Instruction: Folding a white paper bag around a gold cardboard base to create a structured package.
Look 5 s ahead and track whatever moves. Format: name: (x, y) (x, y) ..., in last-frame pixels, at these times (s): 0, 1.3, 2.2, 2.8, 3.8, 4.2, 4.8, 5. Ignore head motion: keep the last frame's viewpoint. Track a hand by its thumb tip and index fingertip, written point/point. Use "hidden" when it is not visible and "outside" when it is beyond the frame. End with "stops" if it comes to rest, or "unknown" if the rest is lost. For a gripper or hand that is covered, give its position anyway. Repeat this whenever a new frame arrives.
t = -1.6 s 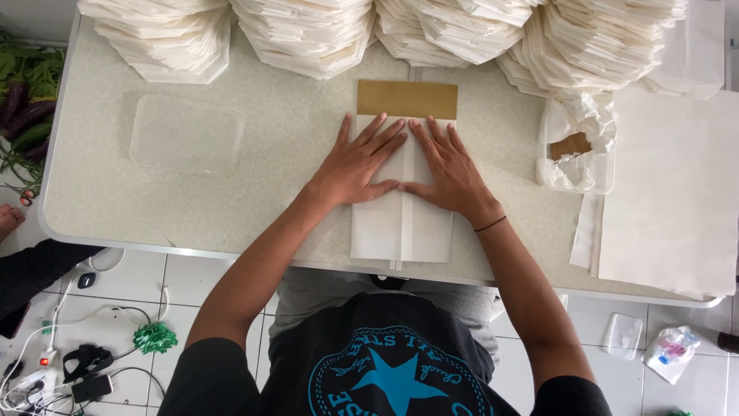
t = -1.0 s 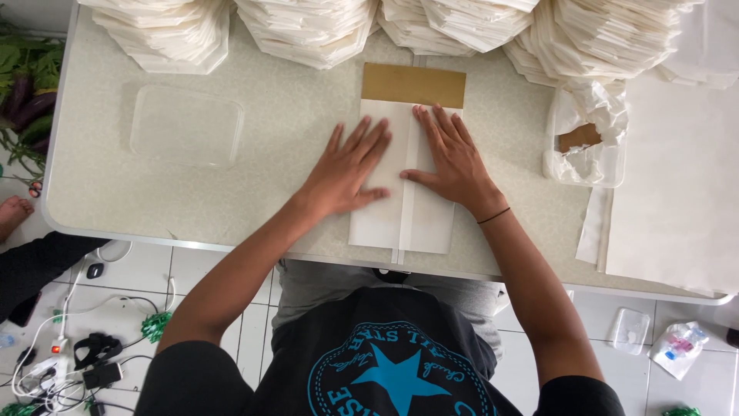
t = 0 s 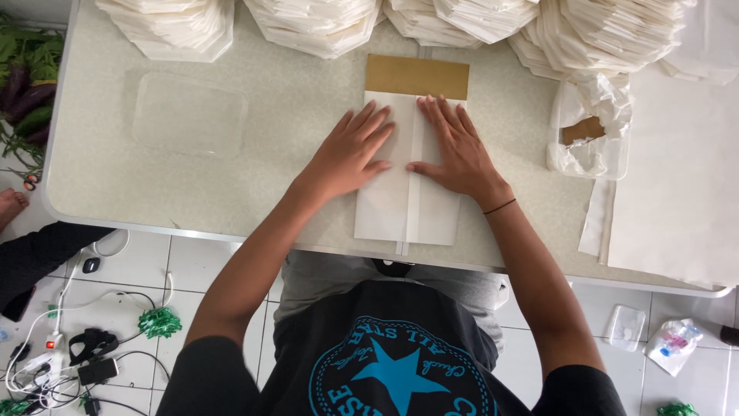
right hand: (404, 168)/(423, 100) (543, 188)/(584, 170) (550, 165)/(562, 169) (544, 146)/(506, 130) (442, 106)/(424, 104) (442, 116)/(423, 112) (437, 134)/(420, 130) (435, 139)/(420, 138)

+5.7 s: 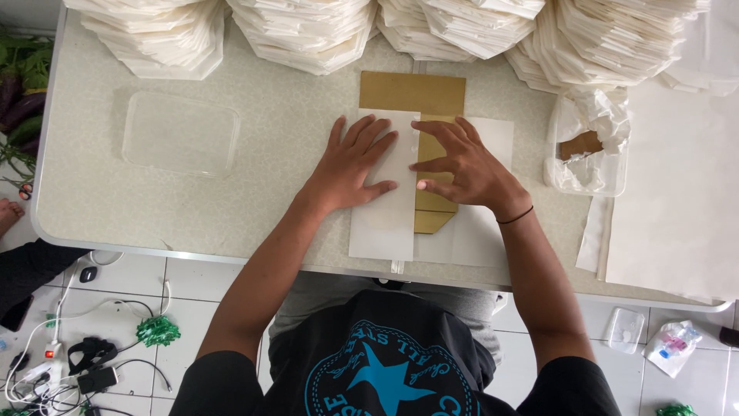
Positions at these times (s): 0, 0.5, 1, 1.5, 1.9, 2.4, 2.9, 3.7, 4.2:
left hand: (395, 186)/(395, 136) (394, 185)/(395, 136) (394, 190)/(394, 136) (400, 227)/(396, 136) stops
right hand: (414, 185)/(413, 174) (417, 189)/(412, 188) (437, 193)/(421, 169) (413, 223)/(410, 198) (423, 222)/(409, 205) (424, 243)/(406, 228) (411, 271)/(401, 248) (501, 215)/(513, 192) (547, 165)/(551, 159)

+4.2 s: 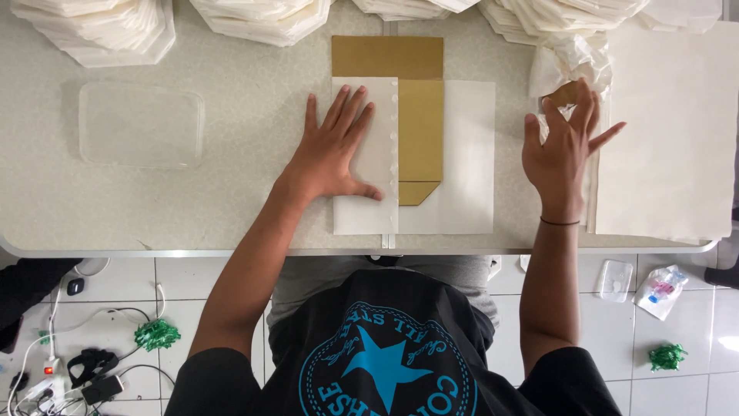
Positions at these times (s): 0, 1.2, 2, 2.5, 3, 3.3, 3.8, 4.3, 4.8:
left hand: (384, 201)/(371, 103) (385, 199)/(369, 104) (366, 134)/(371, 99) stops
right hand: (531, 120)/(535, 114) (522, 132)/(546, 107) (408, 107)/(398, 83) (420, 97)/(394, 100) (421, 97)/(393, 99) (420, 96)/(393, 88) (419, 103)/(394, 94) (421, 117)/(396, 111) (418, 125)/(397, 124)

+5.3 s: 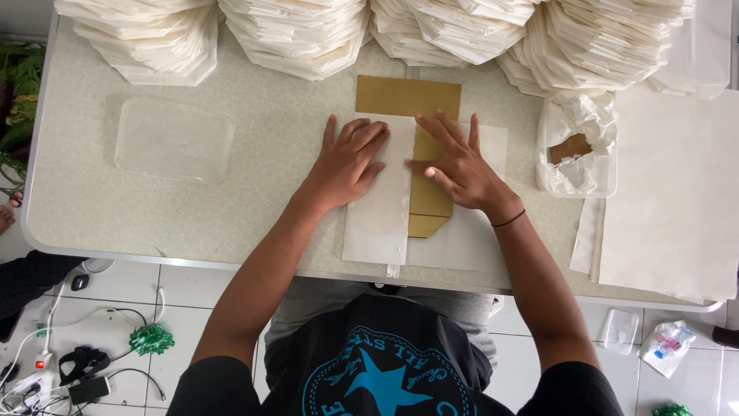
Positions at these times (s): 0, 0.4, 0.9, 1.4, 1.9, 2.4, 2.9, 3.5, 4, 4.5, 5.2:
left hand: (380, 164)/(388, 134) (380, 165)/(388, 135) (388, 184)/(386, 137) (394, 204)/(387, 135) (393, 203)/(387, 136) (393, 203)/(387, 136) (395, 203)/(387, 136) (395, 203)/(387, 136) (394, 207)/(388, 136) (393, 225)/(391, 138) (393, 226)/(389, 136)
right hand: (426, 174)/(411, 176) (424, 170)/(412, 174) (444, 176)/(422, 159) (421, 193)/(409, 171) (421, 201)/(406, 183) (420, 207)/(404, 190) (419, 221)/(404, 210) (418, 231)/(405, 208) (420, 233)/(403, 214) (421, 247)/(404, 240) (413, 247)/(400, 217)

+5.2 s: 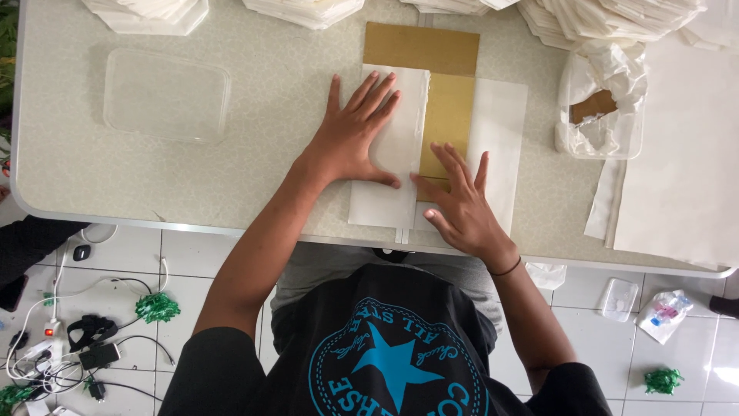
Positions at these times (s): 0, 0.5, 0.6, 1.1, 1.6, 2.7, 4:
left hand: (403, 190)/(399, 92) (403, 191)/(399, 93) (403, 191)/(399, 93) (402, 192)/(399, 93) (403, 193)/(398, 93) (402, 192)/(398, 94) (406, 175)/(400, 98)
right hand: (425, 211)/(410, 181) (423, 238)/(408, 204) (417, 241)/(407, 205) (420, 235)/(409, 198) (427, 248)/(407, 222) (444, 251)/(433, 210) (448, 102)/(461, 49)

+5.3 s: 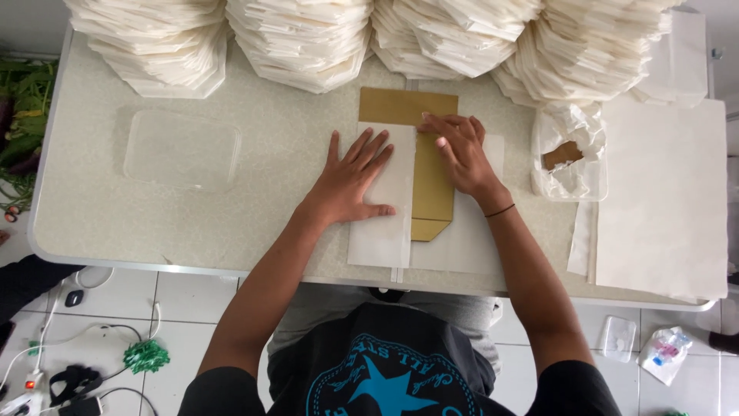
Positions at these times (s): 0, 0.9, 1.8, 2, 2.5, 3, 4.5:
right hand: (442, 135)/(425, 112) (547, 126)/(501, 91) (559, 190)/(594, 154) (555, 179)/(584, 141) (549, 180)/(572, 133) (550, 182)/(575, 136) (507, 227)/(525, 189)

